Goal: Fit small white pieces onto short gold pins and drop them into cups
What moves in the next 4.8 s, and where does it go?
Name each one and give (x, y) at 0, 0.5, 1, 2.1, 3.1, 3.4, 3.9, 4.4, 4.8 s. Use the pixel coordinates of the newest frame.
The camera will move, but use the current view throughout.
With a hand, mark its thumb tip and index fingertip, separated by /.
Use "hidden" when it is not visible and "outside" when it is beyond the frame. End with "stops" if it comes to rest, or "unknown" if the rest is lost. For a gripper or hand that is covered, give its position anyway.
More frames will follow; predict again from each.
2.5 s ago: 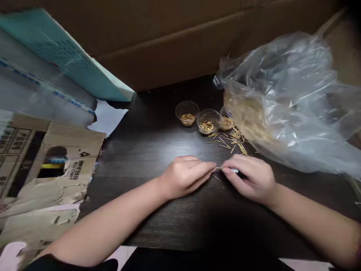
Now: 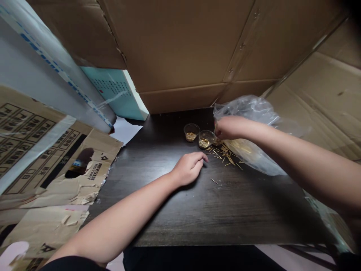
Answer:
small crumpled white piece: hidden hidden (216, 158) (211, 161) (219, 156) (224, 152) (221, 157) (219, 156) (218, 158)
left hand: (202, 161)/(208, 163) (206, 158)/(207, 156) (208, 161)/(208, 162) (205, 162)/(206, 163) (208, 137)/(206, 140) (212, 140)/(210, 140) (216, 156)/(214, 161) stops
right hand: (223, 134)/(222, 138) (214, 158)/(209, 155) (216, 162)/(214, 147) (212, 163)/(209, 165) (219, 158)/(216, 158) (223, 154)/(220, 154) (219, 158)/(217, 157) stops

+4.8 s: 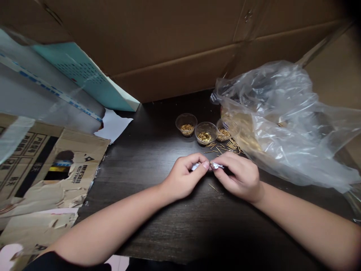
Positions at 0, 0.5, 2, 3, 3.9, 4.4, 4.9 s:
small crumpled white piece: (195, 166) (197, 167) (208, 165) (206, 164) (202, 170) (203, 172) (202, 173)
short gold pin: (210, 164) (210, 165) (209, 162) (208, 161) (211, 168) (212, 171) (211, 172)
left hand: (213, 164)/(210, 171) (212, 164)/(207, 172) (206, 165)/(208, 164) (206, 163)/(208, 165) (207, 172)/(208, 173) (209, 174)/(209, 175) (208, 173)/(209, 176)
right hand: (215, 167)/(211, 167) (214, 168)/(211, 168) (213, 167)/(212, 166) (212, 164)/(210, 165) (213, 169)/(220, 176) (213, 171)/(223, 178) (211, 171)/(222, 179)

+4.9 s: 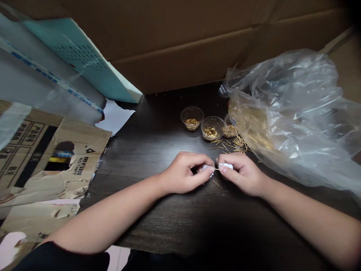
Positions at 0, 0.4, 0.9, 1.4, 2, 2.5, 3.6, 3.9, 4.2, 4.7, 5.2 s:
small crumpled white piece: (226, 166) (225, 168) (223, 165) (222, 167) (223, 167) (222, 166) (222, 164) (225, 160) (223, 166) (219, 167) (213, 171)
left hand: (214, 170)/(214, 173) (213, 172)/(213, 175) (210, 173)/(210, 172) (210, 173)/(211, 175) (211, 170)/(212, 172) (218, 166)/(215, 169) (217, 165)/(214, 171) (214, 167)/(212, 172) (213, 169)/(213, 172) (209, 170)/(209, 174) (202, 169)/(201, 173)
right hand: (217, 168)/(228, 176) (217, 170)/(227, 178) (216, 166)/(225, 176) (217, 170)/(224, 178) (218, 168)/(222, 176) (221, 168)/(213, 165) (219, 166)/(215, 167) (223, 163)/(224, 170) (219, 169)/(222, 176) (216, 170)/(221, 178) (215, 172)/(219, 179)

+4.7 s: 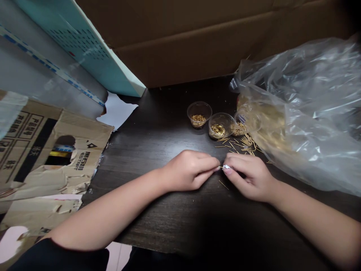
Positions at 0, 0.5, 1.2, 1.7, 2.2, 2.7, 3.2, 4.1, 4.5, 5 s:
small crumpled white piece: (227, 166) (220, 170) (234, 165) (232, 169) (230, 166) (226, 161) (228, 163) (229, 162) (228, 164) (226, 166)
short gold pin: (221, 167) (223, 166) (227, 163) (224, 164) (224, 163) (221, 159) stops
left hand: (216, 170)/(216, 173) (208, 168)/(206, 172) (226, 166)/(222, 173) (231, 167)/(223, 174) (228, 170)/(220, 173) (222, 165)/(217, 170) (223, 166)/(218, 171) (222, 165)/(224, 167) (221, 165)/(222, 168) (218, 167)/(222, 167)
right hand: (224, 170)/(229, 178) (222, 171)/(226, 179) (230, 166)/(227, 168) (230, 169)/(224, 167) (229, 166)/(222, 165) (228, 163)/(221, 159) (228, 165)/(225, 164) (228, 163)/(224, 161) (228, 164)/(224, 163) (228, 166)/(221, 166)

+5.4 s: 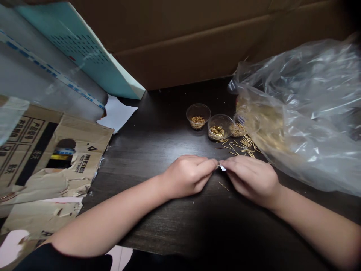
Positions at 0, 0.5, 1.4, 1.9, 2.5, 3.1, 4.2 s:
small crumpled white piece: (223, 168) (221, 167) (221, 168) (221, 168) (225, 162) (220, 165) (228, 161)
small crumpled white piece: hidden hidden (213, 168) (210, 162) (207, 154) hidden (188, 107)
left hand: (213, 169)/(216, 169) (212, 170)/(213, 171) (219, 166)/(218, 174) (213, 170)/(215, 171) (209, 155)/(211, 157) (197, 115)/(198, 116) (208, 109)/(207, 112)
right hand: (229, 170)/(218, 167) (226, 169)/(218, 168) (230, 171)/(219, 169) (224, 170)/(218, 171) (225, 165)/(219, 161) (224, 167)/(213, 161) (228, 164)/(223, 160)

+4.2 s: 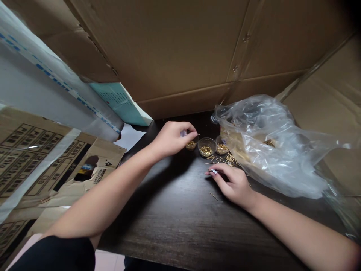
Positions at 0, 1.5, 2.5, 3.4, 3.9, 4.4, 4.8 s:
small crumpled white piece: (214, 172) (223, 174) (222, 175) (217, 174) (217, 175) (217, 174) (216, 171)
small crumpled white piece: (184, 133) (210, 176) (210, 176) (208, 172) (207, 174) stops
thin gold pin: (198, 134) (213, 171) (212, 172) (210, 169) stops
left hand: (196, 134)/(196, 136) (213, 173)/(211, 174) (213, 176)/(208, 174) (207, 174)/(211, 170) (207, 174)/(209, 173) (208, 172)/(208, 176) (208, 172)/(208, 175)

